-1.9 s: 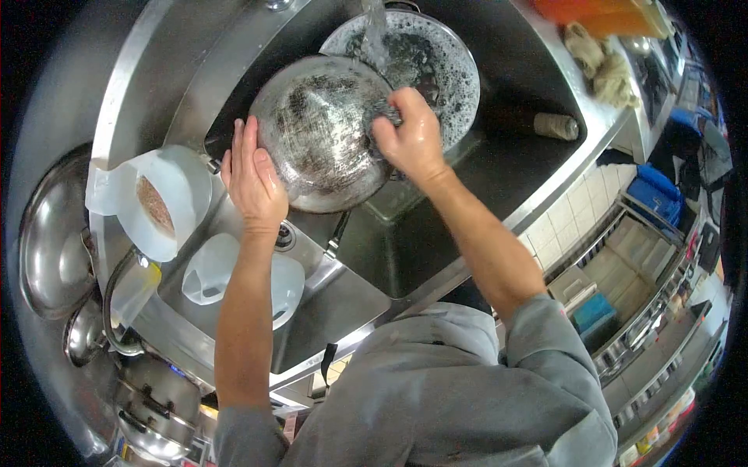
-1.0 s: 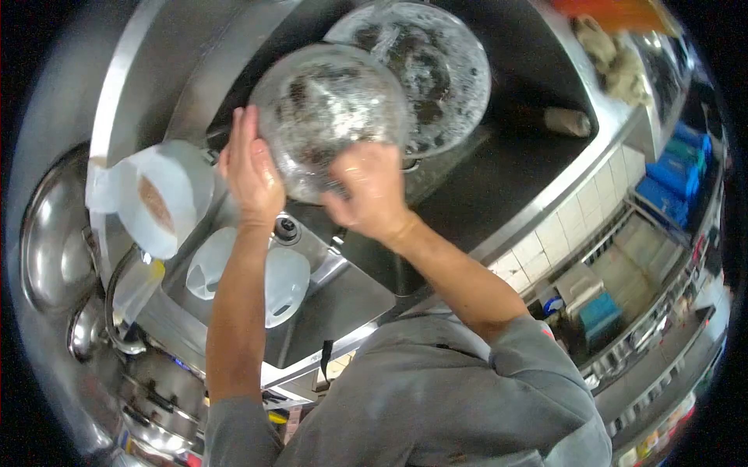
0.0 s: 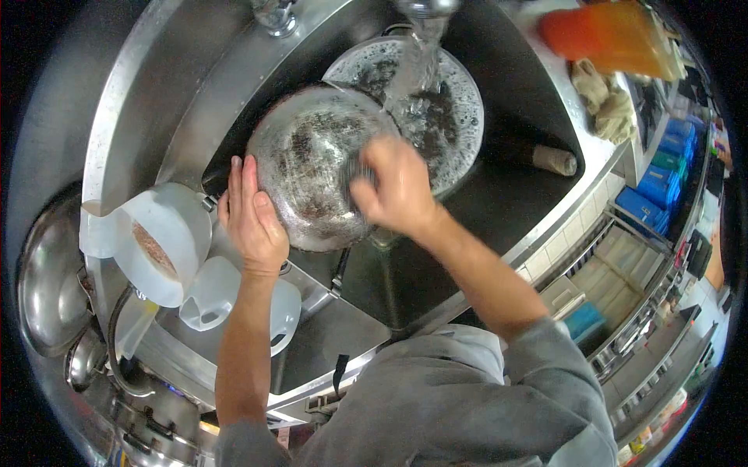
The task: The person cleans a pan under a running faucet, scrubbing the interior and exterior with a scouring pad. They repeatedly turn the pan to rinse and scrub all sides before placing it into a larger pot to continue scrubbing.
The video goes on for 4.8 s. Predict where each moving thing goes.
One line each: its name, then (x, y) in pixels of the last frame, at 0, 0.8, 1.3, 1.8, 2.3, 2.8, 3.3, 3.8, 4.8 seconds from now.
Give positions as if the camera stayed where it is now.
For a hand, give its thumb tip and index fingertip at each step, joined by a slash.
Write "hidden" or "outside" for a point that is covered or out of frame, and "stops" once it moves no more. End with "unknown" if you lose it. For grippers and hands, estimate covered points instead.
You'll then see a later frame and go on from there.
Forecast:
metal frying pan with black handle: (320, 166) (326, 170) (328, 169) (313, 173) (305, 176) (313, 176) (293, 181) (293, 181) (301, 190)
steel wool scouring pad: (356, 175) (367, 186) (376, 193) (351, 194) (332, 107) (322, 90) (414, 63) (331, 106) (267, 123)
left hand: (262, 194)/(247, 157) (272, 191)/(248, 159) (269, 194)/(247, 160) (265, 195)/(243, 162) (265, 196)/(243, 164) (265, 195)/(243, 163) (414, 43)/(404, 46) (316, 178)/(299, 131) (260, 207)/(232, 185)
right hand: (356, 175)/(366, 158) (368, 187)/(379, 169) (377, 183)/(385, 166) (354, 184)/(356, 164) (326, 116)/(333, 98) (323, 91)/(329, 69) (448, 57)/(439, 40) (321, 140)/(330, 75) (281, 153)/(287, 129)

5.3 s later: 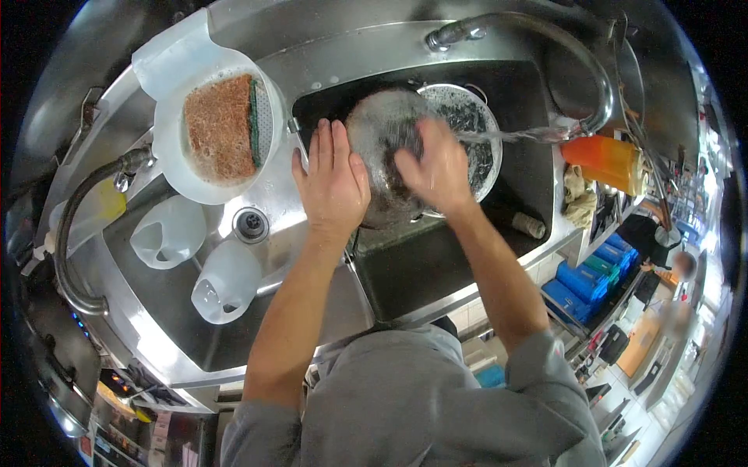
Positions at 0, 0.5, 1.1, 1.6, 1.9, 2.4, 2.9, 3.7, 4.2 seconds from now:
metal frying pan with black handle: (389, 158) (399, 153) (404, 160) (406, 151) (403, 153) (407, 154) (405, 156) (450, 166) (435, 167)
steel wool scouring pad: (409, 146) (441, 164) (399, 101) (451, 129) (417, 125) (447, 119) (431, 152) (477, 155) (484, 202)
left hand: (353, 155)/(336, 122) (356, 156)/(350, 119) (362, 153)/(354, 119) (363, 153)/(351, 118) (363, 152)/(350, 118) (363, 151)/(354, 116) (368, 153)/(358, 117) (453, 151)/(441, 121) (415, 144)/(386, 112)
right hand: (405, 146)/(421, 128) (432, 164)/(443, 143) (417, 116)/(426, 106) (439, 132)/(443, 116) (429, 133)/(432, 112) (443, 131)/(450, 119) (426, 167)/(440, 152) (476, 166)/(479, 151) (485, 206)/(482, 195)

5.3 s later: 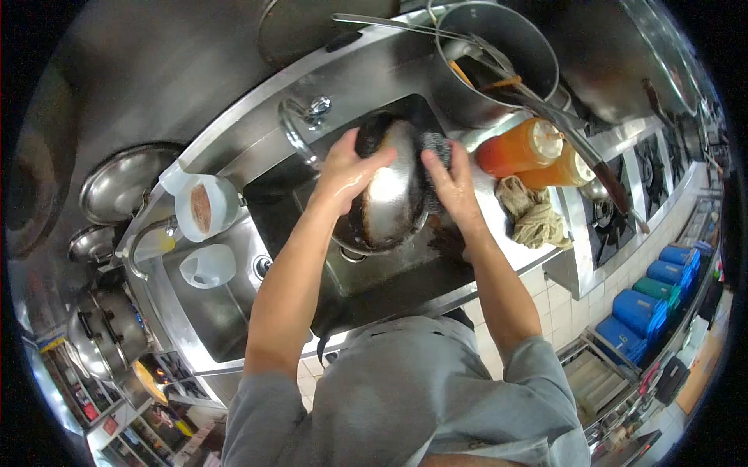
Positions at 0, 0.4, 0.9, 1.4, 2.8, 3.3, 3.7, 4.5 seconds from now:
metal frying pan with black handle: (388, 187) (333, 211) (314, 202) (306, 202) (309, 199) (309, 198) (313, 193) (334, 199)
steel wool scouring pad: (435, 152) (357, 204) (330, 164) (321, 204) (319, 173) (323, 194) (314, 196) (336, 217)
left hand: (391, 155)/(368, 133) (313, 196)/(301, 186) (295, 206)/(289, 199) (287, 204)/(288, 209) (292, 200)/(292, 204) (291, 201)/(291, 203) (290, 195)/(292, 200) (294, 196)/(298, 198)
right hand: (425, 155)/(437, 144) (352, 205)/(359, 197) (328, 177)/(336, 166) (321, 203)/(324, 192) (313, 182)/(322, 173) (316, 192)/(324, 180) (318, 197)/(323, 188) (340, 223)/(350, 217)

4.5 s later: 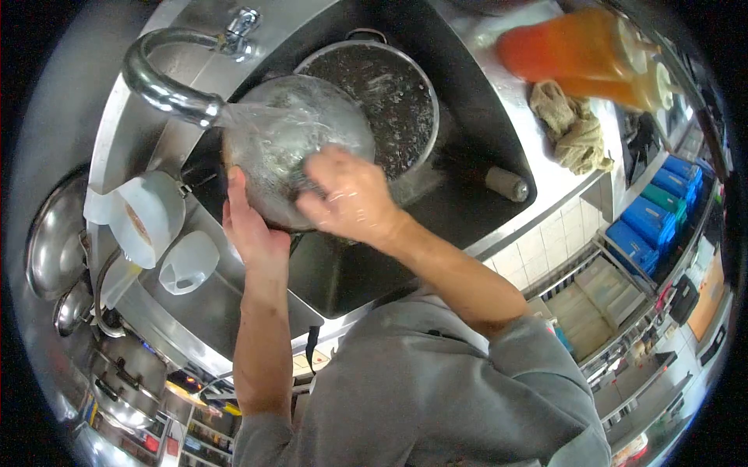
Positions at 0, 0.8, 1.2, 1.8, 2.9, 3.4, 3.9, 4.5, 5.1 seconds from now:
metal frying pan with black handle: (297, 149) (292, 151) (313, 127) (364, 108) (311, 153) (332, 148) (321, 163) (307, 184) (283, 176)
steel wool scouring pad: (306, 181) (291, 171) (355, 67) (427, 111) (389, 161) (427, 151) (401, 159) (348, 116) (296, 108)
left hand: (234, 169)/(245, 164) (235, 176)/(249, 163) (248, 110)/(256, 103) (351, 39)/(341, 37) (242, 136)/(262, 114) (239, 128)/(262, 108) (240, 158)/(261, 137) (290, 184)/(263, 156) (284, 179)/(232, 158)
right hand: (314, 189)/(327, 174) (293, 177)/(303, 160) (351, 83)/(363, 64) (414, 118)/(429, 105) (388, 166)/(400, 146) (405, 166)/(415, 156) (400, 168)/(406, 157) (344, 121)/(358, 108) (295, 125)/(302, 111)

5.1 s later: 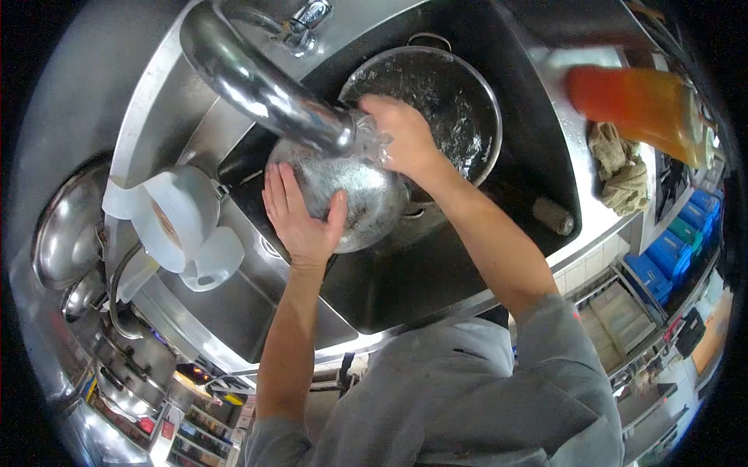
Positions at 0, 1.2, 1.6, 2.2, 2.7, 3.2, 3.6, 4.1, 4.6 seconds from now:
metal frying pan with black handle: (341, 190) (358, 193) (453, 254) (405, 155) (400, 153) (376, 152) (425, 128) (440, 121) (437, 108)
steel wool scouring pad: (360, 117) (465, 178) (497, 172) (497, 141) (389, 84) (413, 131) (493, 128) (425, 196) (429, 171)
left hand: (342, 193)/(285, 163) (435, 160)/(417, 150) (430, 255)/(416, 258) (308, 177)/(331, 196) (354, 155)/(351, 138) (351, 177)/(331, 158) (415, 169)/(371, 144) (421, 213)/(393, 181) (418, 205)/(396, 177)
right hand: (358, 135)/(366, 121) (460, 180)/(468, 171) (496, 178)/(497, 165) (485, 148)/(502, 129) (379, 99)/(382, 73) (399, 137)/(407, 112) (494, 119)/(502, 106) (428, 212)/(427, 187) (419, 168)/(425, 143)

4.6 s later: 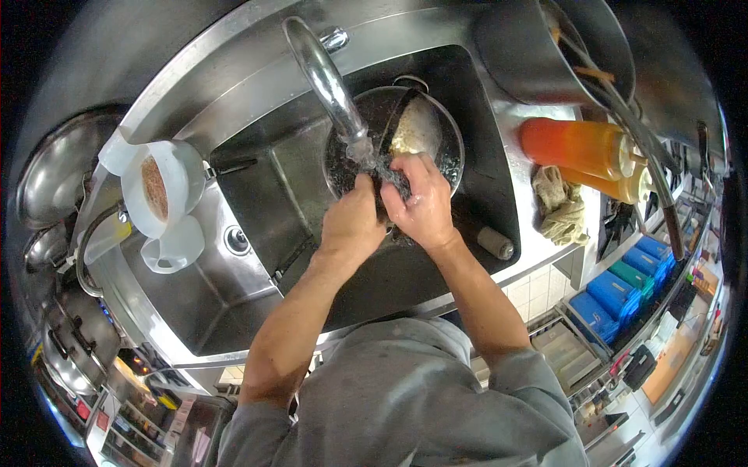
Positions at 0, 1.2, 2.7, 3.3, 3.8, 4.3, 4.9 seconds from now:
metal frying pan with black handle: (409, 138) (393, 160) (356, 180) (381, 169) (425, 182) (525, 215) (315, 222)
steel wool scouring pad: (395, 183) (413, 85) (360, 151) (439, 181) (449, 222) (435, 217) (413, 210)
left hand: (380, 213)/(365, 188) (392, 227)/(370, 209) (350, 254)/(336, 245) (352, 135)/(355, 144) (452, 131)/(445, 134) (530, 364)/(514, 352) (322, 290)/(315, 277)
right hand: (387, 180)/(395, 161) (407, 90)/(413, 79) (358, 162)/(365, 135) (432, 185)/(442, 173) (450, 210)/(450, 200) (496, 225)/(483, 216) (409, 196)/(412, 178)

